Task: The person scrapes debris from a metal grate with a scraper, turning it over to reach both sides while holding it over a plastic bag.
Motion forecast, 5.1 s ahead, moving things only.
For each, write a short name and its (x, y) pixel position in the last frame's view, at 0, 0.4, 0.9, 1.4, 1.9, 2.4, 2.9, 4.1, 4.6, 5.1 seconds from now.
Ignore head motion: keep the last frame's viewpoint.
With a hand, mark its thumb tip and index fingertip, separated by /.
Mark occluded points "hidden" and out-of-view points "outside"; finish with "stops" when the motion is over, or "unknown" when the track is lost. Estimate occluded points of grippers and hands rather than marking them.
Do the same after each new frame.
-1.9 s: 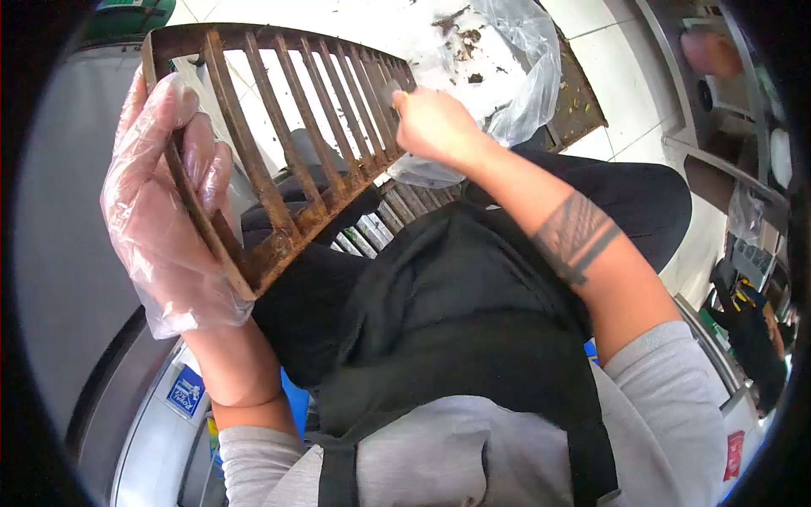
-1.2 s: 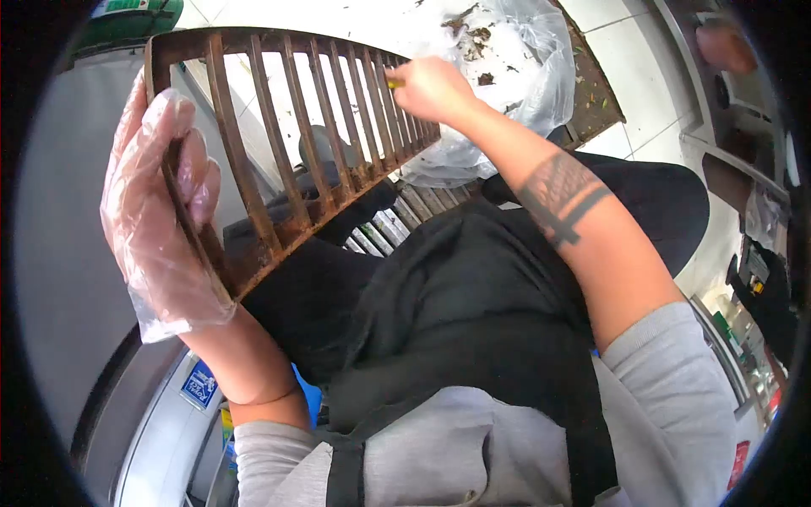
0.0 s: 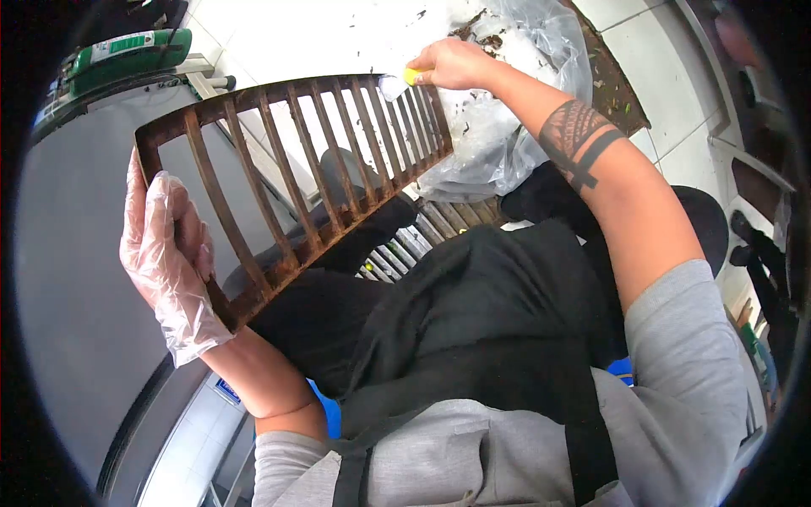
rusty metal drain grate: (310, 165) (312, 164) (314, 169) (302, 187) (315, 189) (335, 199) (353, 226) (340, 188) (349, 188) (363, 238)
yellow-handled metal scraper: (405, 80) (402, 78) (397, 77) (468, 97) (426, 168) (438, 183) (449, 189) (452, 195) (459, 191) (447, 188)
left hand: (162, 174)/(146, 151) (167, 180)/(146, 155) (164, 187)/(145, 163) (161, 193)/(151, 165) (143, 218)/(160, 168) (172, 196)/(154, 139) (161, 216)/(180, 177) (177, 163)/(187, 122) (170, 171)/(189, 128) (160, 215)/(211, 197)
right hand: (418, 81)/(412, 67) (410, 81)/(406, 71) (406, 83)/(403, 67) (480, 101)/(487, 95) (440, 193)/(439, 184) (453, 213)/(453, 204) (461, 212)/(462, 207) (462, 215)/(466, 206) (468, 214)/(470, 205) (457, 207)/(459, 201)

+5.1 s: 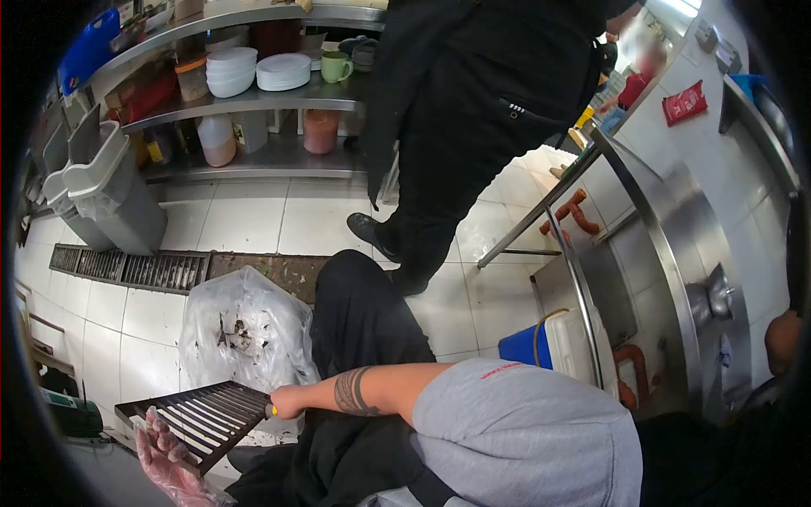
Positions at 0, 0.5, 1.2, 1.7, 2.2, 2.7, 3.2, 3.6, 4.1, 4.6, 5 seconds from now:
rusty metal drain grate: (203, 417) (200, 416) (199, 414) (184, 429) (178, 422) (175, 423) (179, 426) stops
yellow-handled metal scraper: (272, 409) (273, 408) (272, 406) (269, 390) (265, 405) (260, 408) (258, 408) (256, 407) (243, 402) (253, 406) (244, 404)
left hand: (139, 428)/(151, 411) (144, 425)/(153, 407) (138, 428)/(140, 416) (144, 427)/(142, 425) (132, 424)/(139, 420) (135, 430)/(130, 422) stops
right hand: (285, 413)/(287, 411) (285, 412)/(288, 409) (283, 410)/(286, 406) (273, 395)/(273, 385) (272, 409)/(268, 398) (273, 413)/(264, 400) (270, 411)/(261, 397) (263, 409)/(258, 400) (256, 405)/(251, 396) (256, 406)/(256, 400) (251, 406)/(249, 398)

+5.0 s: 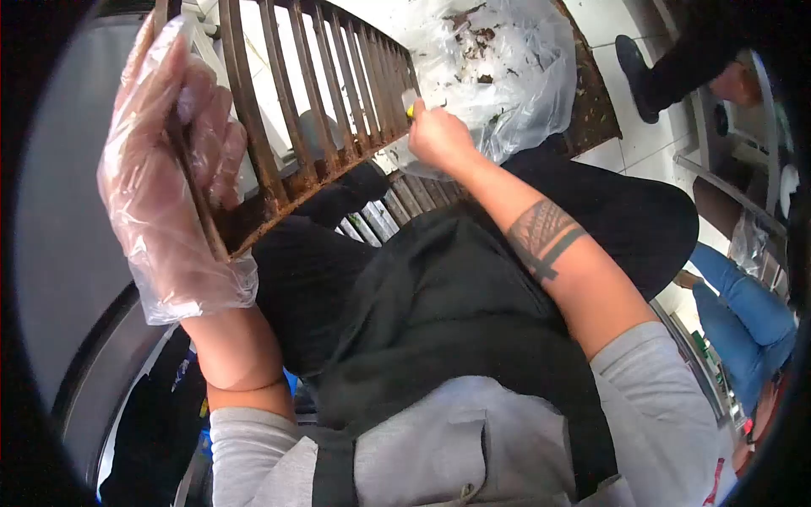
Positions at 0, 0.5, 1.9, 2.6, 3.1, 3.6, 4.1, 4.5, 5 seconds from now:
rusty metal drain grate: (310, 94) (311, 97) (301, 116) (368, 112) (328, 79) (305, 85) (302, 94) (313, 92) (330, 95)
yellow-handled metal scraper: (411, 108) (401, 61) (471, 88) (437, 135) (413, 92) (416, 116) (414, 92) (412, 75) (440, 129)
left hand: (170, 41)/(189, 21) (172, 49)/(191, 20) (176, 55)/(187, 25) (167, 63)/(188, 56) (166, 60)/(181, 27) (160, 67)/(180, 39) (166, 65)/(184, 41) (172, 63)/(193, 33) (175, 63)/(212, 14)
right hand: (417, 119)/(424, 108) (415, 83)/(413, 68) (469, 99)/(472, 95) (442, 145)/(441, 140) (426, 109)/(428, 100) (427, 120)/(429, 108) (423, 103)/(427, 96) (425, 89)/(427, 82) (443, 136)/(445, 131)

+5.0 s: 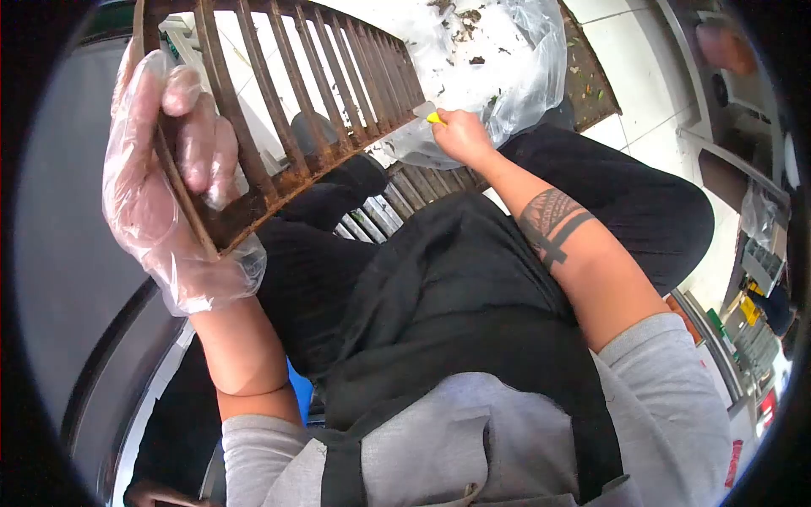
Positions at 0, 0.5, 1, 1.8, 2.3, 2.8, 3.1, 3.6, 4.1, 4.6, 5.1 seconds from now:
rusty metal drain grate: (294, 91) (313, 82) (315, 80) (294, 68) (288, 74) (270, 68) (276, 72) (288, 70) (293, 73) (300, 67) (327, 45)
yellow-handled metal scraper: (432, 117) (423, 110) (415, 101) (411, 93) (392, 57) (398, 69) (398, 60) (422, 27) (422, 100) (421, 100) (419, 119)
left hand: (136, 85)/(169, 32) (140, 80)/(167, 44) (145, 72)/(165, 59) (137, 74)/(159, 43) (135, 94)/(156, 55) (137, 93)/(152, 57) (132, 105)/(146, 65) (126, 94)/(143, 54) (126, 96)/(142, 61) (134, 103)/(155, 70) (169, 60)/(176, 24)
right hand: (436, 123)/(438, 119) (435, 125)/(437, 108) (428, 119)/(431, 110) (417, 96)/(419, 92) (404, 77)/(406, 71) (405, 80)/(408, 74) (407, 71)/(408, 65) (427, 38)/(425, 28) (430, 107)/(433, 106) (428, 108)/(430, 99) (426, 128)/(430, 116)

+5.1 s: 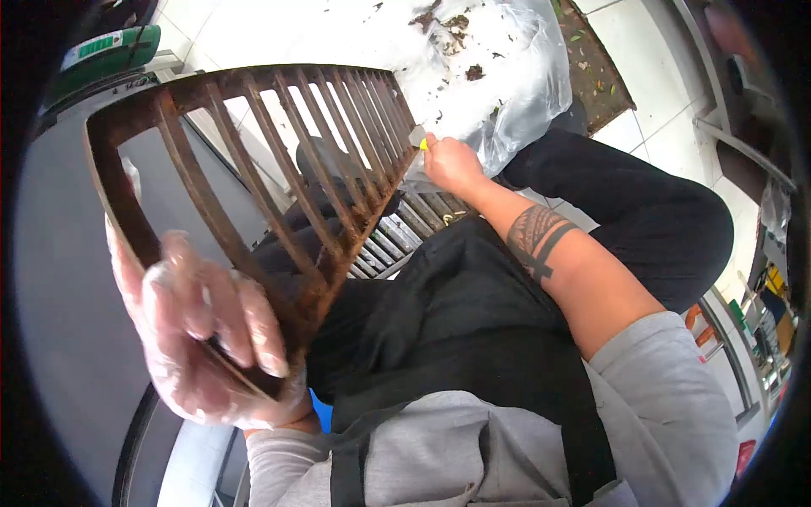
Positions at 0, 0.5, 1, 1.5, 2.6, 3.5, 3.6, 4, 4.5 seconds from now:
rusty metal drain grate: (281, 175) (304, 151) (291, 152) (276, 155) (264, 152) (263, 152) (263, 147) (266, 140) (263, 147)
yellow-handled metal scraper: (422, 143) (413, 122) (418, 137) (407, 119) (389, 87) (397, 65) (397, 65) (405, 72) (411, 93)
left hand: (146, 277)/(133, 186) (155, 272)/(133, 185) (132, 268)/(115, 184) (126, 267)/(112, 197) (123, 267)/(111, 202) (160, 258)/(103, 222) (164, 258)/(103, 220) (153, 241)/(105, 202) (152, 250)/(108, 204)
right hand: (429, 153)/(433, 138) (423, 137)/(424, 122) (425, 147)/(427, 131) (412, 132)/(415, 119) (400, 98)/(402, 93) (404, 63)/(408, 61) (403, 63)/(405, 60) (411, 72)/(409, 67) (415, 100)/(428, 102)

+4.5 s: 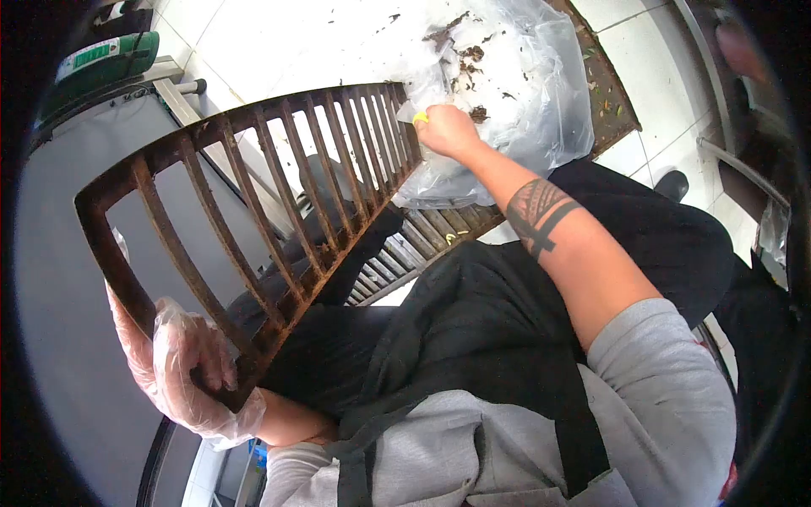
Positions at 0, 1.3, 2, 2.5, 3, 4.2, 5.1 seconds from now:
rusty metal drain grate: (272, 205) (287, 191) (272, 197) (269, 202) (279, 199) (269, 209) (262, 215)
yellow-handled metal scraper: (417, 117) (410, 91) (408, 92) (402, 96) (400, 85) (401, 103) (390, 93)
left hand: (174, 321)/(117, 264) (125, 311)/(123, 245) (126, 316)/(121, 263) (126, 311)/(118, 255) (128, 311)/(116, 256) (132, 310)/(128, 259) (139, 314)/(127, 260)
right hand: (421, 125)/(433, 126) (424, 85)/(429, 85) (424, 95)/(429, 95) (411, 94)/(426, 94) (408, 81)/(422, 76) (406, 102)/(421, 101) (398, 87)/(413, 84)

